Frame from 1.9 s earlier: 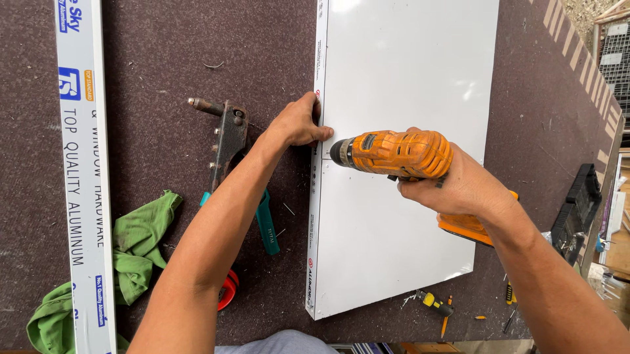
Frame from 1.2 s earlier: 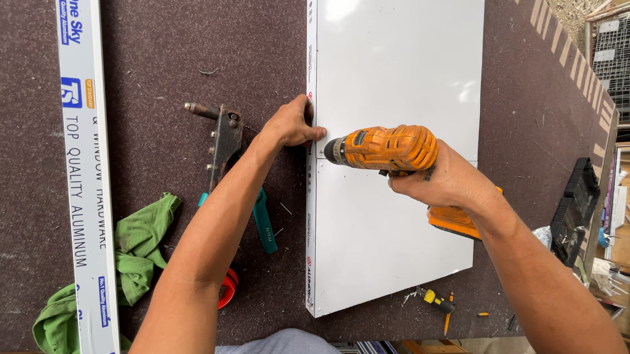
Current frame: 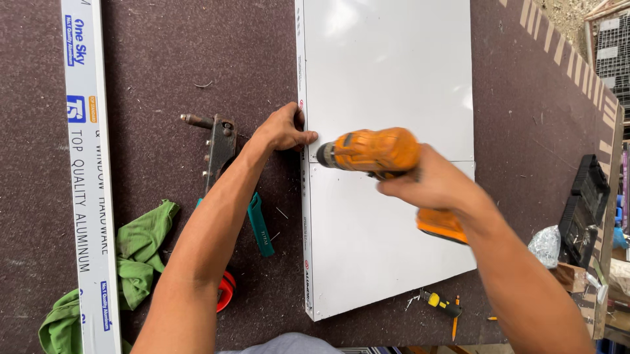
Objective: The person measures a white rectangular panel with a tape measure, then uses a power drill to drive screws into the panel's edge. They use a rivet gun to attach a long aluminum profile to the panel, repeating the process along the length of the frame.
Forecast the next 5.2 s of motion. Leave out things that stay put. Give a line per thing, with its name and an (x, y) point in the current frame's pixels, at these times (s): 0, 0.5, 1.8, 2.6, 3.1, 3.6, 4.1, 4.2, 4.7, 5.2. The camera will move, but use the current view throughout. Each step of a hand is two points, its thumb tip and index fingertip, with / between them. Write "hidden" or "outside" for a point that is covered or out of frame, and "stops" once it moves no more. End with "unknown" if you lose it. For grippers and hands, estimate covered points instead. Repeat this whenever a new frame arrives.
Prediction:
orange cordless drill: (386, 157) (508, 299) (505, 280) stops
rivet gun with teal handles: (222, 165) (222, 165) (213, 209) outside (460, 344) (450, 336) (468, 318) (470, 315) (380, 224) (365, 214)
small silver blind rivet: hidden hidden hidden (410, 280) (504, 322) (504, 313) (462, 266) (452, 258) (335, 177) hidden
left hand: (318, 135)/(302, 119) (311, 157)/(276, 117) (212, 255)/(191, 243) (399, 300)/(398, 291) (503, 314)/(503, 310) (503, 314)/(505, 307) (480, 327)/(460, 249) (471, 315)/(447, 239) (367, 187)/(377, 185) (346, 179)/(362, 185)
right hand: (381, 187)/(380, 166) (486, 312)/(514, 288) (458, 288)/(462, 284) outside outside/(463, 338) (465, 348)/(454, 326) (449, 324)/(439, 303) (453, 331)/(442, 294) (406, 279)/(375, 246) (381, 256)/(372, 236)

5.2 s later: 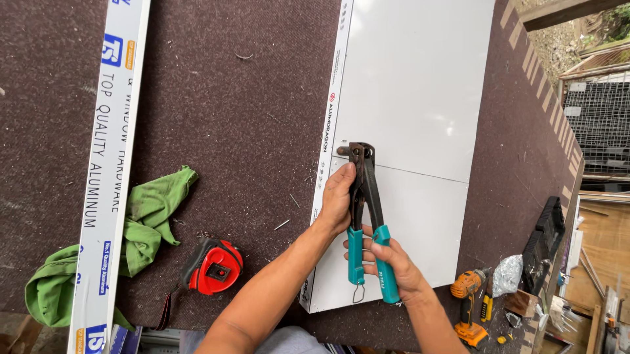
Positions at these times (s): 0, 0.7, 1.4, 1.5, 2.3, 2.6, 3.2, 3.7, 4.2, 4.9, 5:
orange cordless drill: (468, 295) (468, 295) (468, 295) (468, 295) (468, 295) (468, 295) (468, 295) (468, 295) (468, 295) (458, 267) (462, 268)
rivet gun with teal handles: (365, 202) (362, 201) (364, 197) (360, 203) (359, 211) (375, 220) (209, 135) (143, 146) stops
left hand: (350, 165)/(365, 174) (344, 163)/(360, 169) (348, 164)/(361, 171) (348, 164)/(360, 170) (352, 169)/(365, 177) (372, 184)/(377, 174) (203, 89)/(192, 95) (292, 161)/(293, 145) (304, 230)/(294, 213) (388, 267)/(396, 254) (415, 280)/(418, 261)
right hand: (376, 246)/(362, 229) (384, 265)/(368, 230) (385, 259)/(375, 228) (357, 262)/(347, 241) (347, 258)/(349, 251) (359, 299)/(345, 263) (342, 309)/(353, 302) (354, 307)/(360, 290) (392, 316)/(392, 306) (445, 279)/(465, 264) (451, 278)/(471, 263)

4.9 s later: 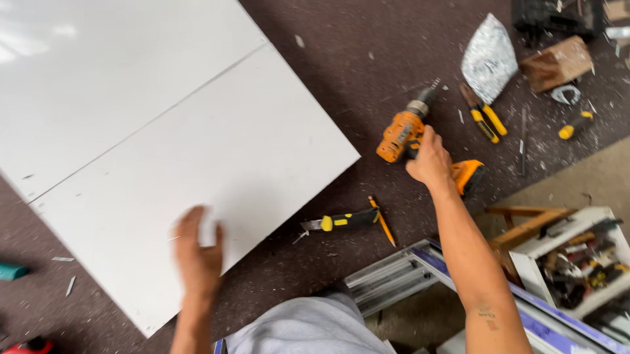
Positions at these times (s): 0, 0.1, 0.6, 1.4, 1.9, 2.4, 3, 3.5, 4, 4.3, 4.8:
orange cordless drill: (409, 138) (408, 136) (466, 151) (420, 128) (399, 127) (400, 125) (437, 124) (425, 186) (303, 245) (278, 253) (253, 262)
left hand: (219, 224)/(206, 209) (287, 211)/(274, 189) (346, 174)/(334, 141) (347, 171)/(336, 141) (345, 170)/(335, 139) (344, 169)/(336, 139) (345, 168)/(338, 137) (341, 265)/(336, 262) (211, 256)/(236, 260) (214, 254)/(239, 255) (198, 259)/(228, 257)
right hand: (413, 160)/(430, 123) (413, 155)/(428, 118) (448, 184)/(442, 153) (423, 160)/(419, 150) (412, 158)/(399, 126) (415, 153)/(410, 140) (443, 156)/(430, 127) (434, 218)/(424, 186) (332, 257)/(316, 219) (305, 262)/(289, 227) (287, 269)/(270, 232)

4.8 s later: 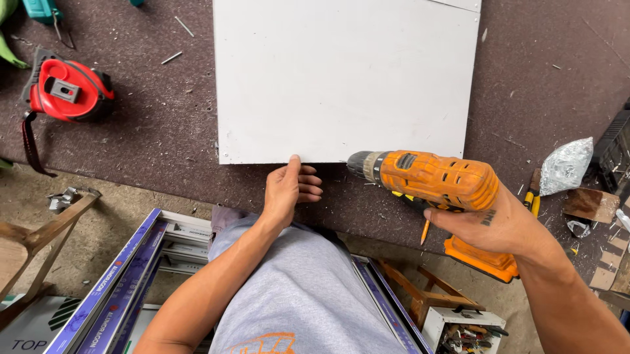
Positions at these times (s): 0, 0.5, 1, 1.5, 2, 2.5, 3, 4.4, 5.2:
orange cordless drill: (443, 191) (410, 176) (392, 180) (394, 179) (381, 179) (375, 181) (372, 183) (390, 186) (366, 200)
right hand: (432, 215)/(430, 176) (399, 205)/(390, 173) (387, 209)/(388, 185) (385, 207)/(385, 181) (378, 206)/(376, 176) (387, 207)/(378, 175) (389, 212)/(368, 171) (393, 210)/(388, 186) (385, 218)/(373, 187)

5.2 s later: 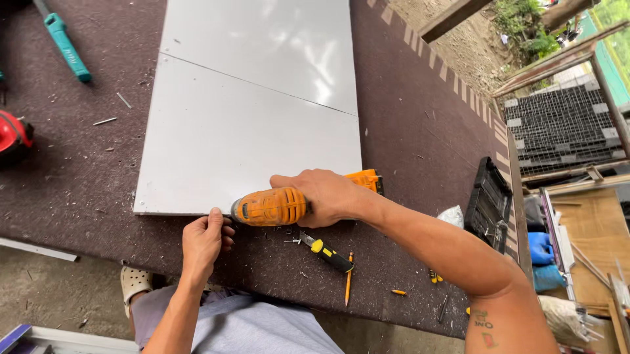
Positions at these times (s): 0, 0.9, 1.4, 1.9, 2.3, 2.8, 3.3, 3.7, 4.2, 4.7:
orange cordless drill: (278, 206) (273, 208) (261, 202) (357, 181) (380, 199) (383, 202) (376, 202) (365, 203) (350, 204) (359, 200)
left hand: (218, 208)/(231, 222) (213, 212)/(226, 227) (210, 212)/(224, 226) (215, 197)/(230, 216) (238, 222)/(242, 225) (280, 243)/(290, 214) (279, 242)/(293, 216) (283, 239)/(293, 214) (286, 238)/(291, 213) (279, 241)/(287, 214)
right hand: (295, 223)/(282, 194) (298, 221)/(279, 196) (287, 217)/(264, 189) (354, 207)/(341, 186) (378, 224)/(370, 203) (380, 223)/(371, 203) (375, 221)/(367, 193) (364, 222)/(356, 204) (352, 221)/(347, 206) (355, 218)/(348, 203)

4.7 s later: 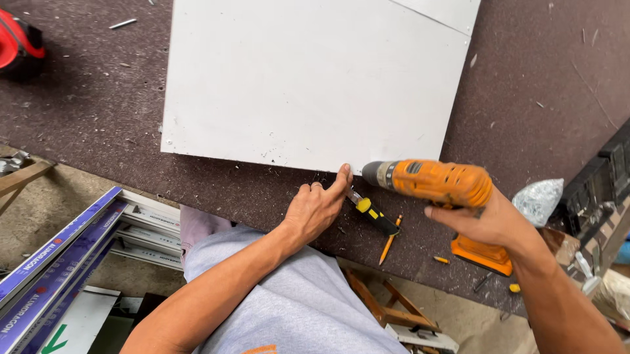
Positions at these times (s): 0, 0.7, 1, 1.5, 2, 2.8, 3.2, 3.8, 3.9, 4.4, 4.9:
orange cordless drill: (445, 191) (553, 264) (558, 209) (551, 152) (541, 138) (535, 135) (515, 130) (558, 70) (506, 35) outside outside
left hand: (328, 197)/(346, 170) (354, 236)/(359, 226) (399, 182)/(408, 160) (411, 182)/(415, 125) (412, 180)/(417, 122) (413, 179)/(417, 123) (419, 181)/(421, 121) (225, 61)/(219, 45) (161, 45)/(130, 20) (178, 52)/(167, 27) (176, 51)/(172, 30)
right hand: (429, 213)/(428, 188) (516, 271)/(535, 245) (525, 220)/(541, 192) (524, 170)/(541, 132) (521, 161)/(522, 136) (521, 154)/(519, 128) (504, 154)/(506, 135) (521, 114)/(537, 88) (468, 80)/(470, 47) (245, 6)/outside (241, 0)/outside

